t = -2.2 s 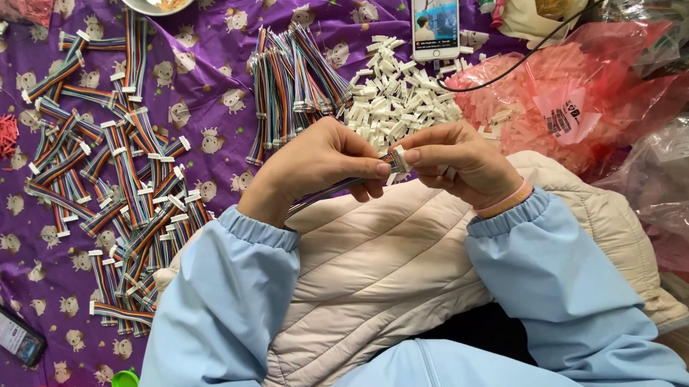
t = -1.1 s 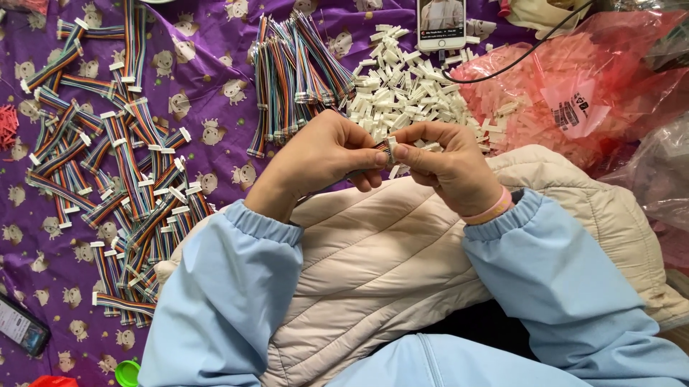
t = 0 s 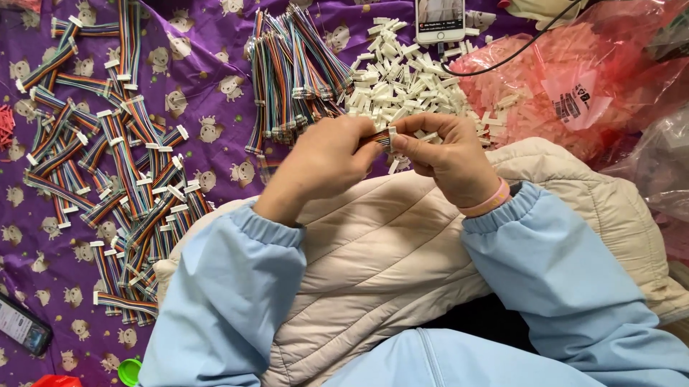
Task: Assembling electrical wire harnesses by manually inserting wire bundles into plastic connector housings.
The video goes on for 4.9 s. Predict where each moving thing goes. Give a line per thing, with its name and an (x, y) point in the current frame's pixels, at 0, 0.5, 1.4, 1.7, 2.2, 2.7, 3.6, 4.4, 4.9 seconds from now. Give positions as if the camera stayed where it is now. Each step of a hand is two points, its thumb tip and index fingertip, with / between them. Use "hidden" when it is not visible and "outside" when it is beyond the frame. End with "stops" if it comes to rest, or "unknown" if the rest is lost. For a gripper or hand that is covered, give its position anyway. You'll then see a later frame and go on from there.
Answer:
rainbow ribbon cable: (375, 141) (292, 162) (135, 203) stops
rainbow ribbon cable: hidden hidden hidden (342, 70) (398, 51) (389, 56) (378, 134) (401, 138) (401, 138)
handful of white connector housings: (428, 138) (451, 116) (397, 161) (404, 153) (418, 140) (431, 127) (436, 133) hidden hidden
left hand: (379, 144)/(377, 149) (252, 139)/(241, 134) (338, 112)/(328, 120) (378, 122)/(384, 117) (407, 114)/(416, 108) (407, 107)/(413, 104) (394, 85)/(405, 77) (405, 94)/(414, 82) (400, 96)/(404, 91)
right hand: (394, 137)/(394, 130) (419, 108)/(418, 105) (380, 120)/(356, 141) (387, 120)/(376, 121) (401, 117)/(393, 118) (397, 129)/(395, 131) (402, 139)/(391, 143) (392, 137)/(389, 137) (393, 138)/(391, 138)

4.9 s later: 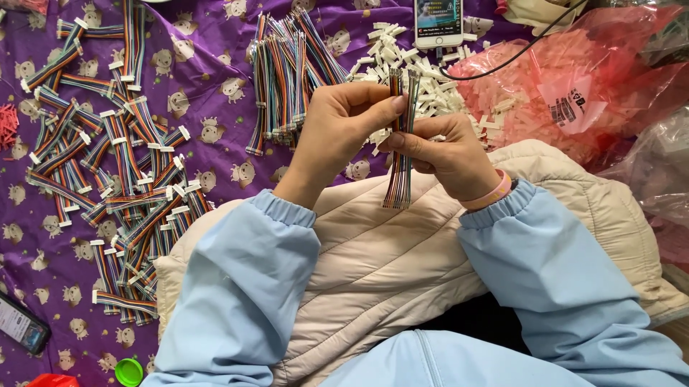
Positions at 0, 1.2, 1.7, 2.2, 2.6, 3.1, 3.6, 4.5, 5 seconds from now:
rainbow ribbon cable: (401, 140) (396, 150) (396, 153) (399, 146) (392, 143) (387, 168) (386, 171) (374, 155) (361, 144)
handful of white connector housings: hidden (432, 142) (431, 144) hidden hidden hidden (473, 120) (445, 145) (443, 157)
left hand: (399, 99)/(403, 94) (402, 97)/(391, 90) (399, 97)/(383, 93) (416, 104)/(425, 98) (410, 100)/(422, 92) (428, 133)/(436, 131) (433, 134)/(435, 140) (421, 129)/(424, 129) (408, 111)/(412, 114)
right hand: (393, 140)/(390, 140) (388, 146)/(385, 148) (387, 147)/(385, 152) (389, 145)/(390, 150) (391, 147)/(389, 146) (432, 106)/(416, 106) (422, 103)/(420, 101) (421, 112)/(402, 96) (414, 121)/(404, 123)

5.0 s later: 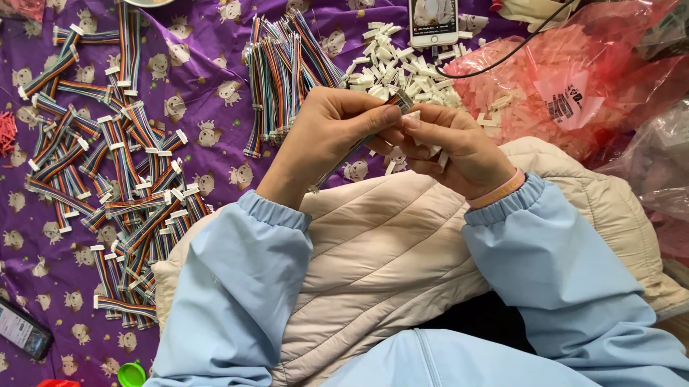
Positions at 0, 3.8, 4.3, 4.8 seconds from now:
rainbow ribbon cable: (357, 145) (352, 124) stops
handful of white connector housings: (439, 156) hidden hidden (550, 95)
left hand: (401, 111)/(406, 114) (268, 112)/(274, 94) (310, 12)/outside (362, 75)/(360, 81)

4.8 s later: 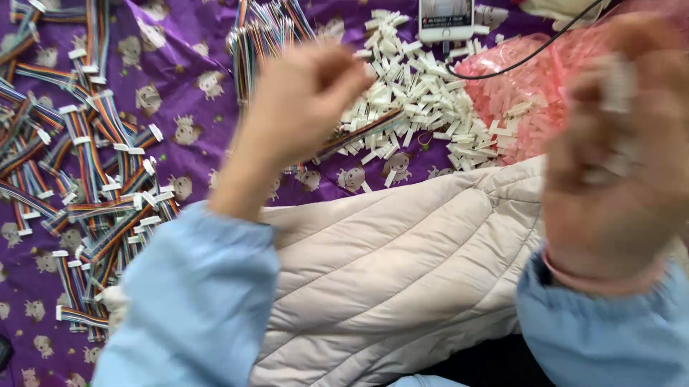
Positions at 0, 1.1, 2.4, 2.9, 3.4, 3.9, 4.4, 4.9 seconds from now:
rainbow ribbon cable: (355, 133) (403, 72) (400, 179) (397, 178) (399, 177) (393, 173) (403, 183) (399, 181)
handful of white connector housings: (616, 118) hidden (457, 134) (465, 141) (472, 148) (467, 140) hidden hidden
left hand: (371, 75)/(368, 82) (427, 127)/(425, 143) (440, 149)/(444, 143) (442, 146)/(444, 139) (440, 143)/(444, 140) (429, 136)/(434, 133) (448, 151)/(449, 152) (444, 140)/(447, 142)
right hand: (646, 78)/(629, 34) (394, 155)/(399, 166) (449, 95)/(444, 132) (443, 99)/(432, 115) (450, 99)/(440, 120) (451, 94)/(442, 120) (435, 95)/(424, 118) (436, 96)/(435, 114)

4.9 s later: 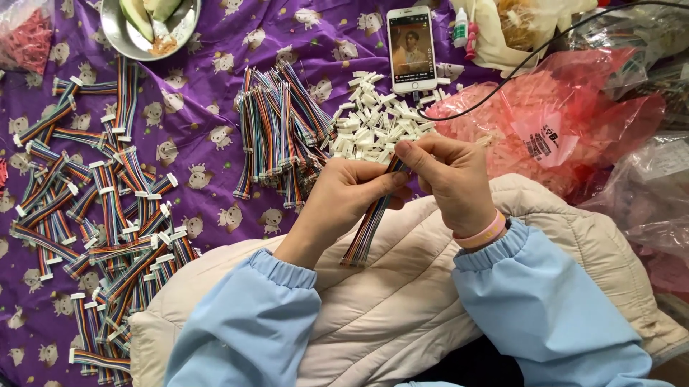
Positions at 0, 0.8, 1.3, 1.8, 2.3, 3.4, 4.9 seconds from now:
rainbow ribbon cable: (376, 211) (380, 211) (379, 210) (379, 214) (373, 175) (359, 202) (330, 214)
left hand: (406, 175)/(410, 176) (408, 180)/(413, 182) (409, 178)/(414, 179) (411, 183)/(416, 186) (400, 153)/(406, 151) (401, 165)/(407, 168) (380, 194)/(379, 201)
right hand: (397, 142)/(399, 156) (404, 140)/(399, 154) (406, 141)/(404, 157) (395, 145)/(398, 163) (419, 140)/(403, 131) (408, 143)/(400, 149) (399, 178)/(389, 162)

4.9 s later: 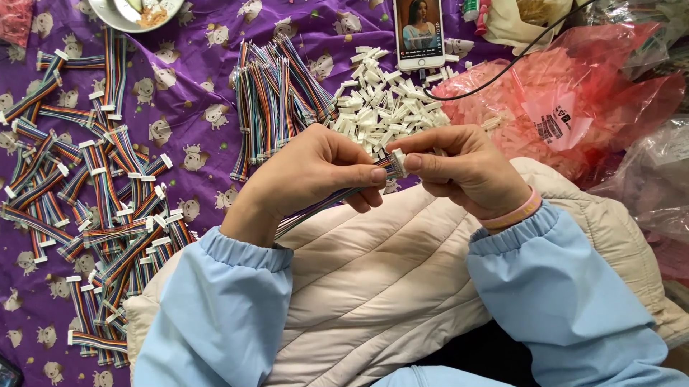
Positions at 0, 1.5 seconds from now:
rainbow ribbon cable: (334, 199) (375, 164)
right hand: (407, 161)/(397, 144) (393, 157)/(391, 148)

